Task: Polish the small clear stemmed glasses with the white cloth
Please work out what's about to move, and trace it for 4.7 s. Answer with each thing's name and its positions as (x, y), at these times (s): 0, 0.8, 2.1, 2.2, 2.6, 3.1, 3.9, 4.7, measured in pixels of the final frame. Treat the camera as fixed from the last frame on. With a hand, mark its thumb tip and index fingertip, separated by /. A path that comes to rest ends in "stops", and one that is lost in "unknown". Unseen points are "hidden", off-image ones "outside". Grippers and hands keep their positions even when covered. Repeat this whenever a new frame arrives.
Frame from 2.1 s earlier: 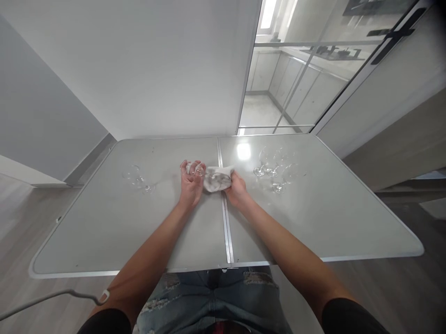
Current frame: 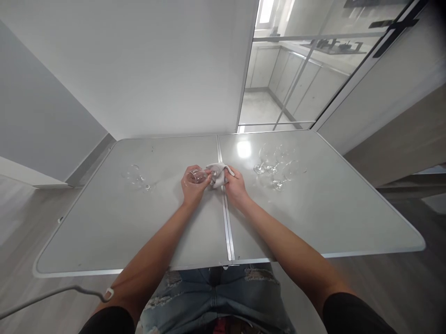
white cloth: (218, 176) (218, 178) (224, 181) (219, 184) (227, 199) (225, 205) (257, 205) (258, 198)
small clear stemmed glass: (199, 175) (199, 173) (194, 173) (193, 172) (200, 173) (212, 175) (263, 174) (267, 170)
left hand: (213, 176)/(201, 170) (212, 175)/(199, 169) (207, 172)/(194, 168) (208, 172)/(195, 167) (209, 173)/(198, 168) (219, 182)/(212, 170) (220, 181)/(212, 172) (220, 181)/(216, 177)
right hand: (223, 167)/(220, 169) (222, 168)/(218, 171) (220, 173)/(219, 174) (222, 172)/(221, 174) (224, 179)/(218, 180) (218, 183)/(218, 183) (260, 181)/(260, 185) (265, 178)/(264, 178)

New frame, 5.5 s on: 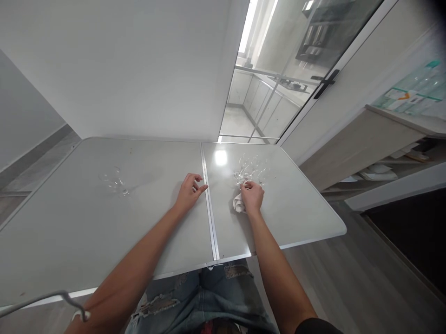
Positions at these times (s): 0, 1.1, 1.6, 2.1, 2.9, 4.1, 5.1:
white cloth: (238, 203) (245, 217) (145, 212) (174, 196) (204, 180) (207, 170) (204, 175)
small clear stemmed glass: (115, 182) (115, 182) (117, 183) (163, 158) (180, 173) (193, 174) (194, 174)
left hand: (206, 185)/(203, 182) (207, 186)/(204, 184) (197, 178)/(197, 182) unknown
right hand: (244, 185)/(244, 184) (251, 193)/(252, 194) (126, 190)/(117, 175) (168, 166)/(170, 170) (221, 165)/(213, 169) (206, 179)/(211, 175) (206, 177)/(207, 168)

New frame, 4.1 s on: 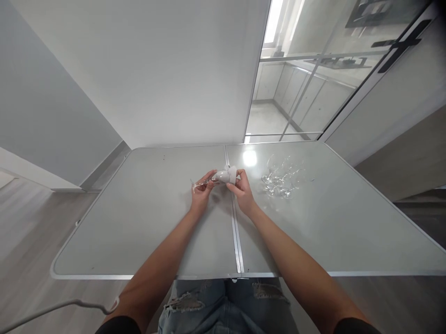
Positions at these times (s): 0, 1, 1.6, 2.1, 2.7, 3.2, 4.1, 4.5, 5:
white cloth: (229, 174) (226, 179) (223, 181) (231, 187) (235, 190) (236, 186) (240, 187) (240, 186) (243, 172)
small clear stemmed glass: (216, 178) (217, 178) (215, 179) (224, 183) (228, 183) (229, 184) (231, 185) (232, 182) (226, 176)
left hand: (213, 182)/(215, 172) (212, 178)/(214, 175) (208, 177)/(211, 180) (210, 179)/(211, 182) (228, 190)/(225, 184) (225, 189)/(224, 193) (226, 190)/(226, 193) (226, 191)/(226, 191) (219, 186)/(220, 186)
right hand: (227, 184)/(234, 179) (227, 181)/(229, 172) (220, 188)/(227, 170) (230, 179)/(237, 168) (235, 174)/(239, 168) (245, 171)/(236, 163) (247, 168)/(235, 167) (243, 170)/(235, 169) (251, 168)/(250, 161)

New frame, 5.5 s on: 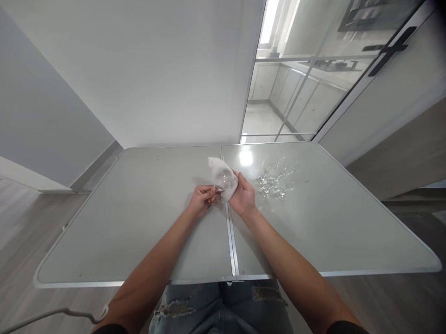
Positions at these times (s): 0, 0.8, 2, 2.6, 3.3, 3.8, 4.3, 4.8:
white cloth: (222, 176) (227, 185) hidden (231, 184) (217, 192) (222, 193) (214, 208) (212, 208)
small clear stemmed glass: (222, 182) (230, 192) (227, 189) (221, 176) (216, 174) (225, 172) (210, 181) (210, 181)
left hand: (217, 190)/(217, 197) (223, 198)/(221, 199) (219, 198)/(219, 200) (214, 186)/(215, 194) (214, 184)/(215, 194) (215, 187)/(216, 191) (207, 180)/(210, 172) (202, 180)/(208, 171)
right hand: (240, 172)/(229, 167) (238, 172)/(227, 180) unknown

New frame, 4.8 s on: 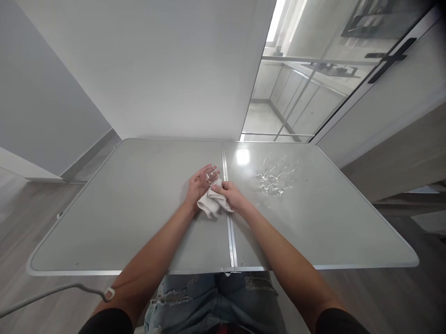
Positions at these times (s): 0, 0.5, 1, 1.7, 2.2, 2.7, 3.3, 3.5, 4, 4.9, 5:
white cloth: (213, 202) (217, 202) (217, 200) (227, 199) (220, 200) (215, 205) (222, 201) (214, 201) (215, 206) (219, 185) (219, 185)
left hand: (205, 173)/(210, 166) (203, 173)/(210, 167) (210, 173)/(214, 171) (206, 175)/(214, 172) (206, 173)/(213, 170) (207, 172)/(212, 170) (206, 173)/(212, 171) (209, 172)/(210, 169) (206, 174)/(211, 169) (211, 180)/(201, 165) (217, 181)/(208, 169)
right hand: (212, 187)/(216, 190) (214, 186)/(214, 192) (212, 187)/(216, 190) (218, 184)/(218, 191) (217, 184)/(217, 192) (211, 188)/(214, 193) (216, 184)/(217, 193) (212, 187)/(215, 190) (217, 183)/(217, 190) (232, 173)/(229, 176) unknown

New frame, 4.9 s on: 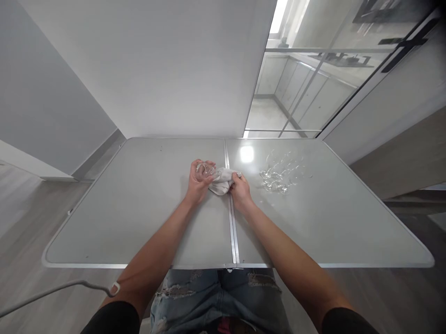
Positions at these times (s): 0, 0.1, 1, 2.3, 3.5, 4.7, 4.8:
white cloth: (222, 182) (222, 182) (221, 181) (222, 185) (224, 203) (320, 216) (325, 213)
small clear stemmed glass: (207, 172) (208, 173) (200, 177) (199, 176) (208, 173) (406, 210) (376, 189)
left hand: (213, 176)/(203, 162) (219, 178)/(209, 166) (215, 174)/(210, 175) (214, 173)/(209, 174) (217, 174)/(215, 173) stops

